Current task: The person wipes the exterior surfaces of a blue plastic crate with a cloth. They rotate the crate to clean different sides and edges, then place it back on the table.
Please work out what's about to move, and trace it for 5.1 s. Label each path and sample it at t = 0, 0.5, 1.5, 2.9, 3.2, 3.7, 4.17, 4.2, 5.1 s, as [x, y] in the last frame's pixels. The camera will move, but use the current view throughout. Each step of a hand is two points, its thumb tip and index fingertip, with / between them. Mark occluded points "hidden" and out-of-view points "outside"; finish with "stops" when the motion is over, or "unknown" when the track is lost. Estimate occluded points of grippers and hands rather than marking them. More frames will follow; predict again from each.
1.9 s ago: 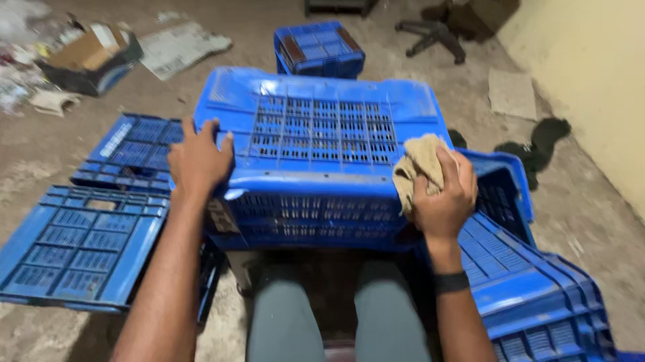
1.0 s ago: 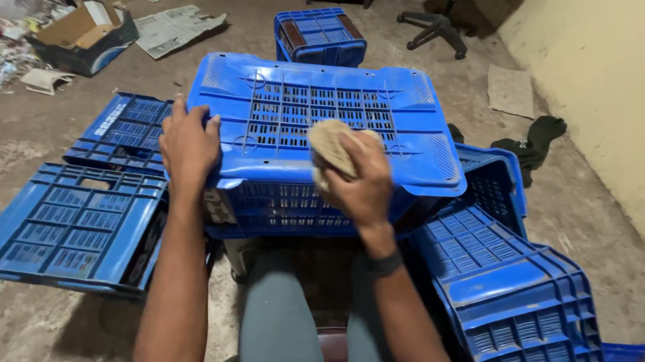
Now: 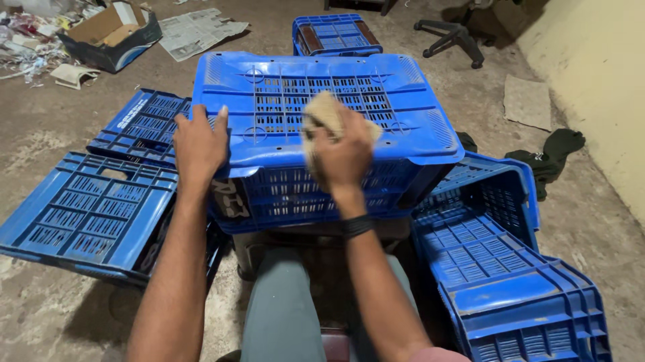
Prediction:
beige cloth: [328, 126] [365, 141] [293, 143] [343, 73] [274, 61] [268, 60] [411, 81] [410, 84] [437, 111]
left hand: [223, 109]/[201, 107] [246, 127]/[221, 109] [234, 110]/[220, 107] [263, 118]/[209, 98] [264, 122]/[210, 101] [252, 124]/[217, 103] [240, 117]/[223, 92] [242, 117]/[229, 88] [338, 165]/[332, 123]
right hand: [318, 125]/[331, 99] [369, 153]/[377, 119] [301, 155]/[303, 117] [357, 60]/[351, 42] [279, 43]/[271, 11] [266, 60]/[263, 31] [420, 82]/[423, 56] [419, 86]/[422, 60] [440, 131]/[458, 99]

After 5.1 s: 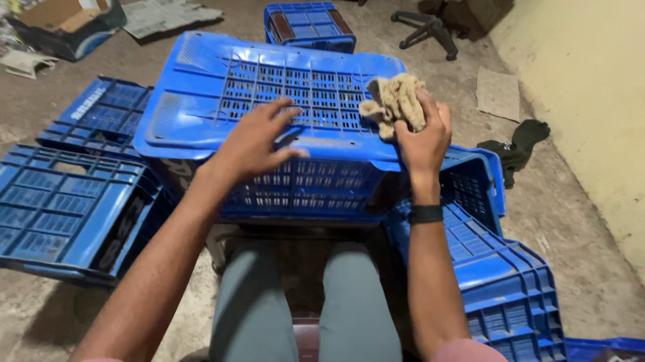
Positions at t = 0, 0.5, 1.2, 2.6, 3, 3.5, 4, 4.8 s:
beige cloth: [396, 103] [323, 137] [394, 92] [393, 56] [422, 140] [317, 104] [371, 116] [367, 130]
left hand: [301, 156]/[295, 113] [212, 98]/[196, 90] [357, 173]/[352, 134] [349, 179]/[348, 132] [362, 140]/[344, 107] [298, 79]/[289, 73] [183, 69]/[139, 58] [151, 57]/[170, 71]
right hand: [400, 122]/[416, 92] [337, 161]/[346, 123] [404, 91]/[414, 62] [397, 49]/[402, 36] [438, 148]/[440, 122] [304, 128]/[306, 99] [381, 126]/[389, 102] [373, 152]/[380, 119]

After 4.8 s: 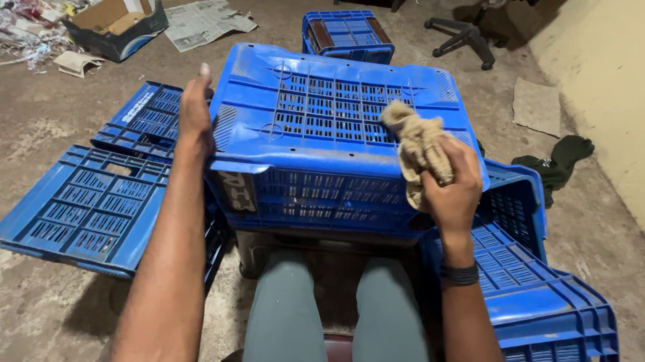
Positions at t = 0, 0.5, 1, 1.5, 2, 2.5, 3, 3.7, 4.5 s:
blue plastic crate: [338, 141] [346, 143] [348, 143] [350, 146] [346, 141] [348, 144] [345, 143] [341, 144] [338, 144]
beige cloth: [419, 148] [227, 112] [240, 73] [246, 58] [337, 65] [279, 43] [419, 67] [412, 67] [474, 153]
left hand: [207, 63]/[220, 77] [142, 73]/[198, 64] [191, 75]/[193, 71] [218, 79]/[216, 80] [274, 111]/[256, 90] [251, 108]/[246, 95] [253, 109]/[245, 96] [239, 107]/[236, 98] [268, 119]/[233, 91]
right hand: [424, 171]/[436, 138] [225, 143]/[206, 110] [233, 114]/[213, 94] [265, 69]/[240, 47] [341, 65]/[345, 45] [278, 58]/[268, 35] [420, 65]/[424, 49] [413, 74]/[408, 48] [472, 148]/[481, 124]

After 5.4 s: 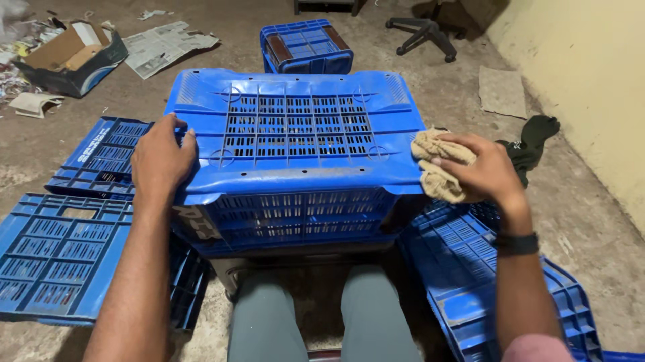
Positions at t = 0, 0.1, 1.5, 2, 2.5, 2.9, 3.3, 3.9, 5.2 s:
beige cloth: [441, 164] [415, 166] [212, 138] [371, 140] [210, 138] [216, 128] [223, 152] [232, 147] [232, 122]
left hand: [194, 133]/[180, 123] [197, 135]/[180, 126] [171, 109]/[168, 88] [172, 107]/[174, 99] [162, 108]/[173, 99] [162, 107]/[169, 101] [180, 115]/[182, 95] [195, 91]/[196, 78] [208, 101]/[184, 73]
right hand: [437, 162]/[443, 139] [401, 161]/[411, 135] [209, 148]/[190, 129] [391, 148]/[378, 120] [201, 170]/[179, 147] [190, 133]/[180, 116] [231, 184]/[199, 167] [223, 156]/[203, 143] [194, 112]/[173, 87]

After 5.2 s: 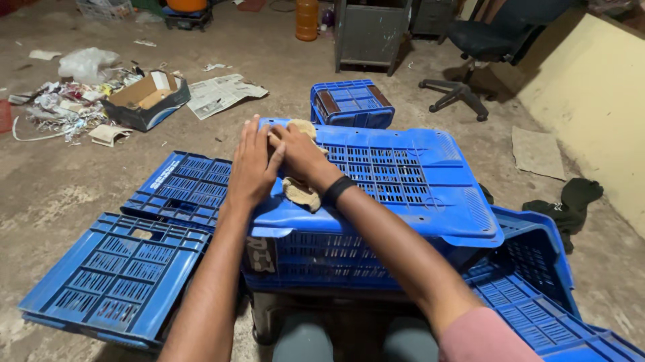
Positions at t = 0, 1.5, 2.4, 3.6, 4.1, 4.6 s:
blue plastic crate: [361, 203] [350, 204] stops
beige cloth: [299, 166] [416, 196] [461, 208] [489, 208] [355, 197] [440, 197]
left hand: [284, 147]/[265, 122] [364, 188]/[347, 170] [373, 197]/[346, 164] [379, 191]/[354, 172] [357, 195]/[350, 166] [281, 172]/[289, 166]
right hand: [268, 155]/[255, 133] [427, 179]/[412, 156] [472, 219]/[469, 191] [507, 215]/[498, 195] [372, 196]/[366, 174] [457, 195]/[454, 178]

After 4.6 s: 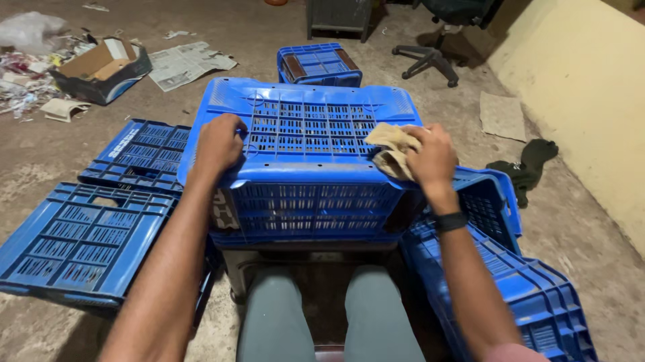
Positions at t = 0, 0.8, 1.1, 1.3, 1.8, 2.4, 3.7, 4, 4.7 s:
beige cloth: [394, 150] [388, 144] [371, 114] [329, 109] [347, 123] [243, 112] [274, 135] [377, 145] [261, 166]
left hand: [239, 130]/[246, 124] [224, 128]/[213, 122] [225, 126]/[222, 117] [236, 120]/[221, 116] [240, 114]/[217, 117] [186, 92]/[193, 90] [214, 93]/[206, 103] [205, 94]/[207, 102] [215, 99]/[214, 115]
right hand: [409, 147]/[406, 130] [393, 156]/[394, 134] [377, 116]/[379, 97] [307, 113]/[301, 106] [368, 120]/[357, 99] [196, 127]/[186, 103] [296, 172]/[257, 157] [404, 173]/[394, 135] [275, 207]/[253, 181]

